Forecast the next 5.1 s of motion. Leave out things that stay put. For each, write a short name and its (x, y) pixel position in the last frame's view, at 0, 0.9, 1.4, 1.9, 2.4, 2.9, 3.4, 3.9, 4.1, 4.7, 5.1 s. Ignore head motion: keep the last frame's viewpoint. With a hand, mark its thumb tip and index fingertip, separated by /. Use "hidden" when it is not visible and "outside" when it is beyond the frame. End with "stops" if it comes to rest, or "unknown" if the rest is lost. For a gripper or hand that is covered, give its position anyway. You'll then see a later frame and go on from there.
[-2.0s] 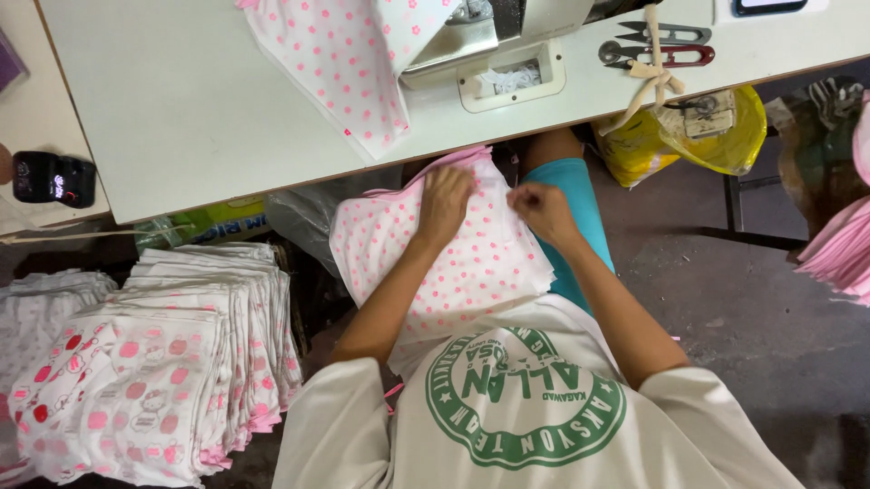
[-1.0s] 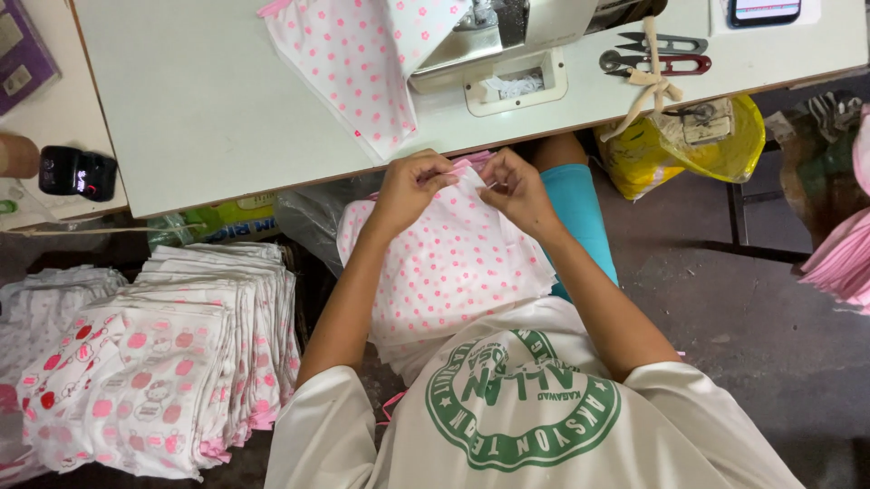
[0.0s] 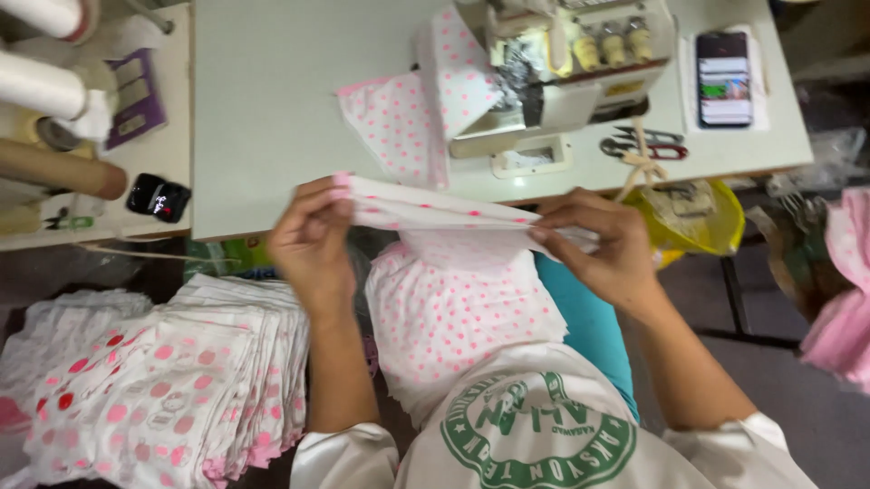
white fabric piece with pink dots and pink trim: (449, 224) (482, 159) (495, 156) (483, 133) (435, 146) (439, 134) (428, 83) (409, 100) (396, 113) stops
white fabric piece with pink dots and pink trim: hidden hidden hidden hidden hidden (473, 248) (473, 248) (473, 248) (473, 248) (476, 278) (476, 282)
left hand: (347, 198)/(340, 194) (501, 96)/(498, 79) (524, 126)/(519, 104) (474, 74)/(467, 58) (410, 128)/(397, 96) (497, 107)/(480, 74) (460, 42)/(441, 12) (340, 105)/(326, 91) (400, 173)/(406, 161) (494, 237)/(487, 235) (498, 241)/(482, 242)
right hand: (532, 232)/(534, 231) (545, 195)/(559, 171) (540, 152)/(539, 150) (511, 151)/(515, 152) (498, 197)/(500, 199) (515, 183)/(515, 190) (513, 122)/(524, 151) (530, 257)/(543, 271) (510, 321)/(506, 319) (533, 256)/(530, 249) (518, 225)/(513, 220)

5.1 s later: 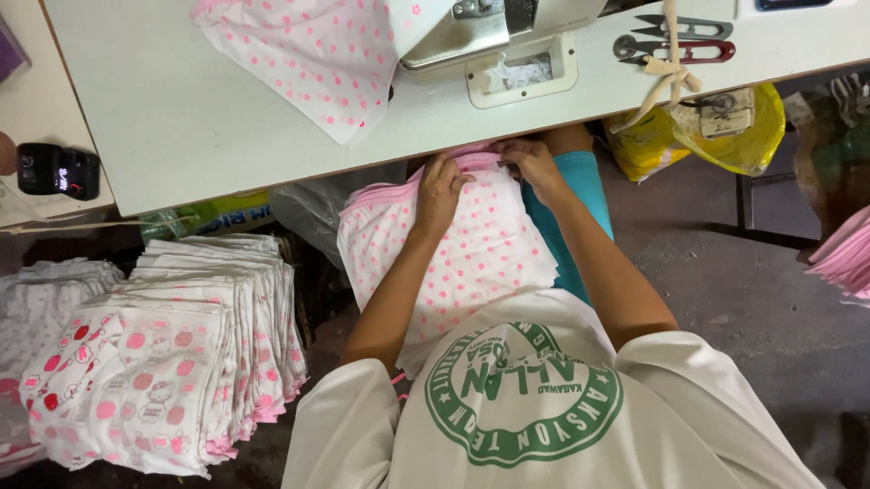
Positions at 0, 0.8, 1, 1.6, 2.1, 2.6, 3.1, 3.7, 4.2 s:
white fabric piece with pink dots and pink trim: (449, 244) (458, 252) (458, 248) (407, 265) (362, 260) (382, 216) (429, 82) (440, 89) (426, 103)
left hand: (476, 177)/(456, 180) (474, 183)/(465, 175) (469, 171)/(463, 165) (360, 199)/(352, 191) (295, 208)/(287, 204) (300, 113)/(272, 117) (459, 6)/(462, 10) (454, 6)/outside (372, 133)/(351, 93)
right hand: (499, 153)/(494, 145) (478, 173)/(478, 162) (477, 174)/(482, 162) (474, 276)/(480, 275) (490, 247)/(496, 242) (511, 233)/(535, 223) (490, 82)/(503, 65) (509, 71)/(506, 75) (483, 114)/(484, 119)

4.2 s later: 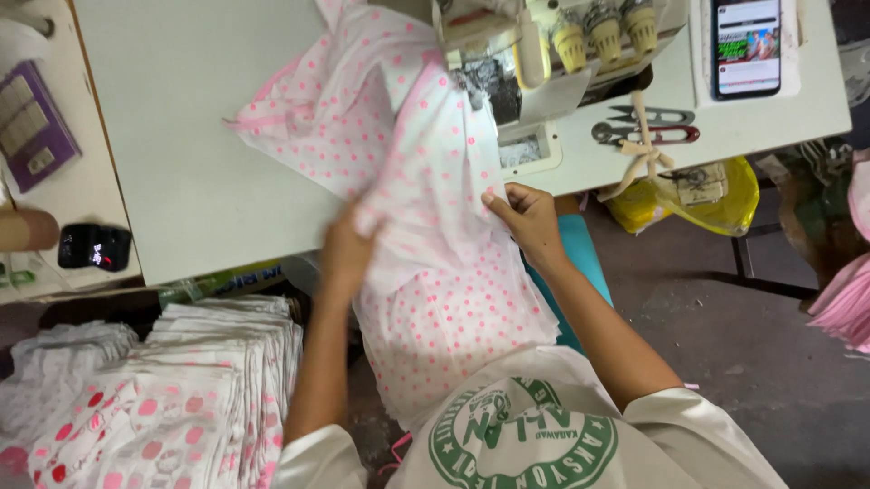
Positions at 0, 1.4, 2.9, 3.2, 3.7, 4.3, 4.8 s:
white fabric piece with pink dots and pink trim: (435, 190) (389, 135) (316, 143) stops
white fabric piece with pink dots and pink trim: (455, 326) (455, 326) (454, 315) (460, 316) (450, 345) (477, 366) (462, 373)
left hand: (387, 217)/(369, 184) (448, 94)/(434, 46) (479, 231)/(472, 220) (475, 234)/(471, 224) (486, 293)/(491, 291) (485, 255)/(479, 244) (462, 230)/(457, 226)
right hand: (487, 199)/(487, 202) (489, 175)/(487, 184) (523, 309)/(522, 302) (517, 264)/(513, 258) (490, 230)/(491, 223) (497, 262)/(501, 252) (501, 317)/(506, 321)

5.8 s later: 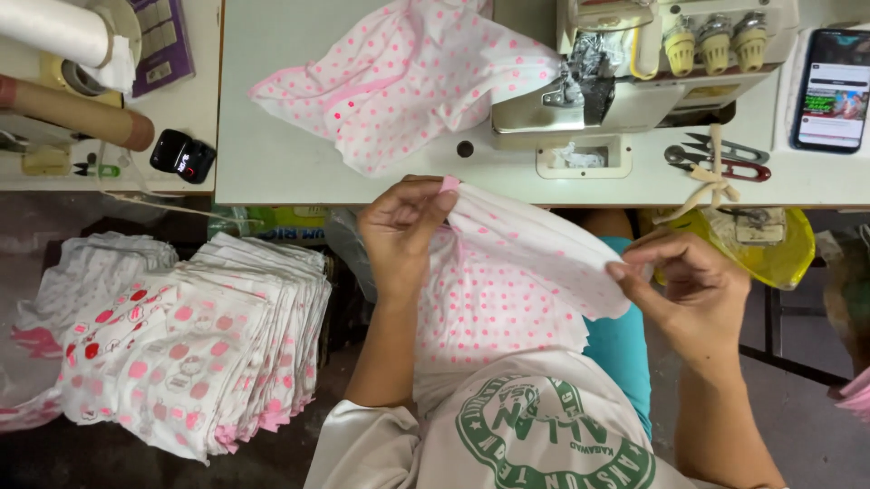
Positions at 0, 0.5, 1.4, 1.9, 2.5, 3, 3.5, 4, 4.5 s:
white fabric piece with pink dots and pink trim: (523, 251) (567, 125) (578, 102) (569, 105) (521, 83) (504, 29) (478, 37) (459, 107) (459, 107)
white fabric piece with pink dots and pink trim: hidden hidden hidden (516, 259) (516, 259) (516, 259) (516, 259) (493, 285) (504, 288)
left hand: (451, 196)/(442, 189) (568, 86)/(560, 69) (560, 103)/(566, 93) (495, 175)/(478, 150) (552, 107)/(539, 63) (527, 12)/outside (399, 32)/(370, 18) (526, 236)/(526, 218) (528, 227)/(525, 221)
right hand: (613, 273)/(629, 271) (595, 197)/(612, 176) (589, 161)/(587, 162) (559, 163)/(560, 166) (565, 189)/(561, 204) (574, 117)/(582, 157) (581, 279)/(593, 303) (547, 330)/(541, 321) (564, 240)/(560, 234)

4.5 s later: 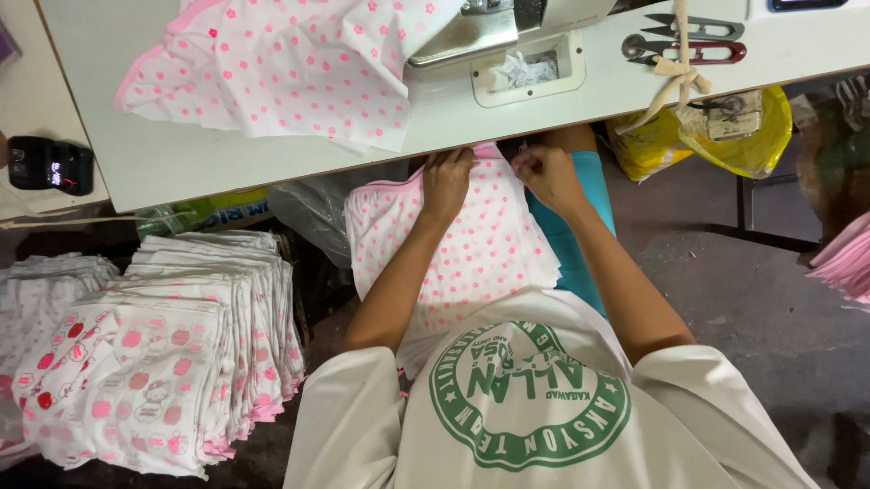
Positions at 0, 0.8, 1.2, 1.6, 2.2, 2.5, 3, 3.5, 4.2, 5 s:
white fabric piece with pink dots and pink trim: (455, 244) (463, 245) (463, 234) (444, 246) (338, 483) (406, 478) (428, 334) (444, 302) (412, 309) (463, 82)
left hand: (476, 160)/(472, 154) (482, 169)/(475, 163) (474, 143)/(473, 140) (452, 139)/(450, 133) (205, 304)/(200, 305) (248, 316)/(244, 287) (275, 266)/(276, 252) (302, 213)/(295, 205) (341, 182)/(325, 190) (509, 39)/(501, 1)
right hand: (518, 168)/(513, 162) (494, 174)/(498, 155) (503, 221)/(504, 225) (494, 264)/(506, 273) (528, 310)/(523, 304) (549, 321)/(546, 304) (565, 262)/(568, 263) (579, 248)/(595, 247) (586, 275)/(607, 243) (527, 72)/(525, 72)

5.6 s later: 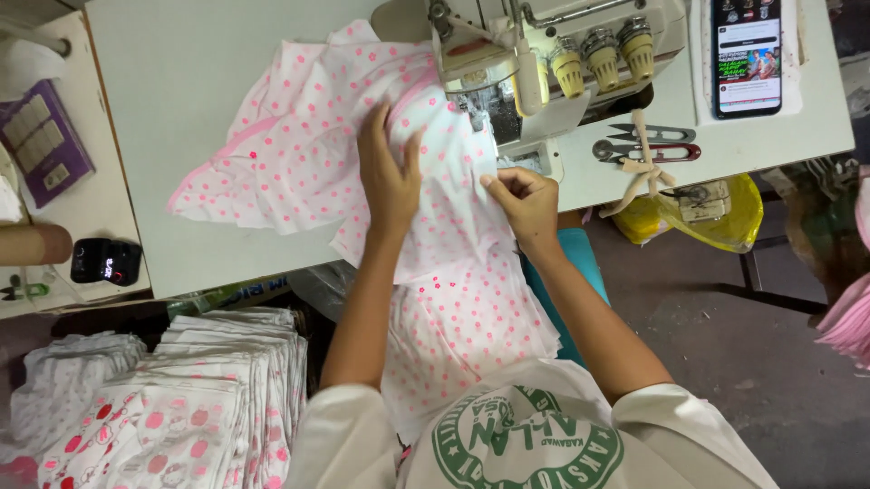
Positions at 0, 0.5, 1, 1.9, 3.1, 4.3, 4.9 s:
white fabric piece with pink dots and pink trim: (435, 190) (384, 206) (380, 141) hidden (318, 170) stops
white fabric piece with pink dots and pink trim: (462, 326) (462, 326) (462, 326) (462, 326) (459, 346) (351, 475) (447, 239)
left hand: (417, 132)/(387, 103) (467, 198)/(443, 157) (440, 98)/(416, 57) unknown
right hand: (484, 178)/(485, 178) (488, 239)/(490, 240) (490, 175)/(493, 193) (504, 357)/(506, 360) (496, 257)/(498, 249) (490, 361)/(495, 355) (511, 222)/(526, 198)

